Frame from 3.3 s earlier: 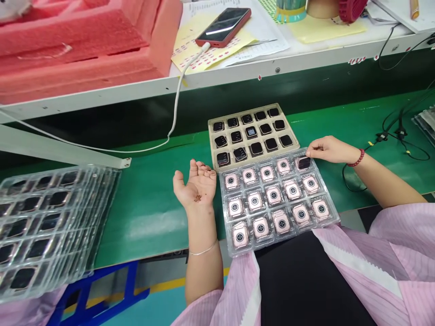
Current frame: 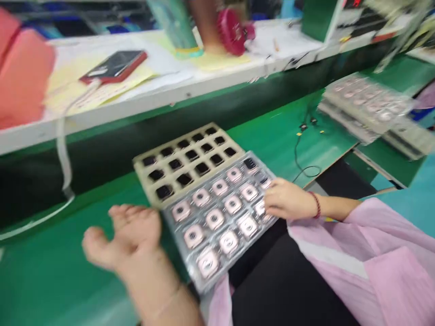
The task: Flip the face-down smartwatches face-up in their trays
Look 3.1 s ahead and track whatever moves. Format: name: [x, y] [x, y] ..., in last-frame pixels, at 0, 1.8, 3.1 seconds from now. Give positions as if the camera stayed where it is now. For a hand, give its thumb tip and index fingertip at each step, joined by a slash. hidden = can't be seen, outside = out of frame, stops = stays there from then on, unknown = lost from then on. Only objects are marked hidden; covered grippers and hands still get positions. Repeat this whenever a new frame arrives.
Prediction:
left hand: [77, 213]/[112, 207] [85, 228]/[113, 210] [89, 225]/[116, 208]
right hand: [264, 209]/[270, 211] [249, 182]/[256, 187] [233, 163]/[241, 167]

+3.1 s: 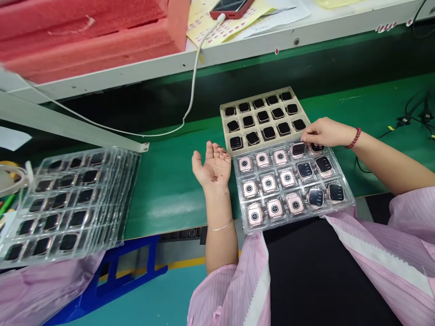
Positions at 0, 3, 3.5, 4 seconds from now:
left hand: [192, 149]/[208, 143] [200, 148]/[211, 135] [201, 149]/[213, 135] [201, 148]/[210, 141]

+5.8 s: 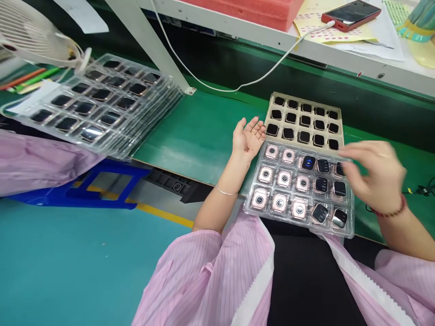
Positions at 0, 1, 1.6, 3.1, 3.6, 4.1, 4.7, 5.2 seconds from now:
left hand: [245, 118]/[256, 117] [245, 120]/[257, 120] [232, 91]/[243, 87] [234, 101]/[247, 98] [235, 102]/[245, 101] [232, 101]/[244, 100] [232, 102]/[245, 101] [237, 100]/[247, 99]
right hand: [331, 161]/[325, 156] [311, 153]/[315, 161] [314, 185]/[312, 191] unknown

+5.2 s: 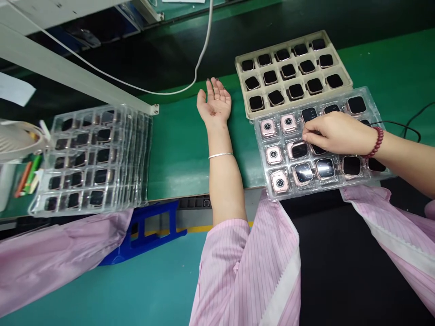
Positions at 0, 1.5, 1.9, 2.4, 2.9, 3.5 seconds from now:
right hand: [304, 135]/[309, 142] [292, 113]/[298, 117] [273, 123]/[277, 130] [269, 121]/[283, 125] [280, 152]/[283, 156] [278, 149]/[292, 154]

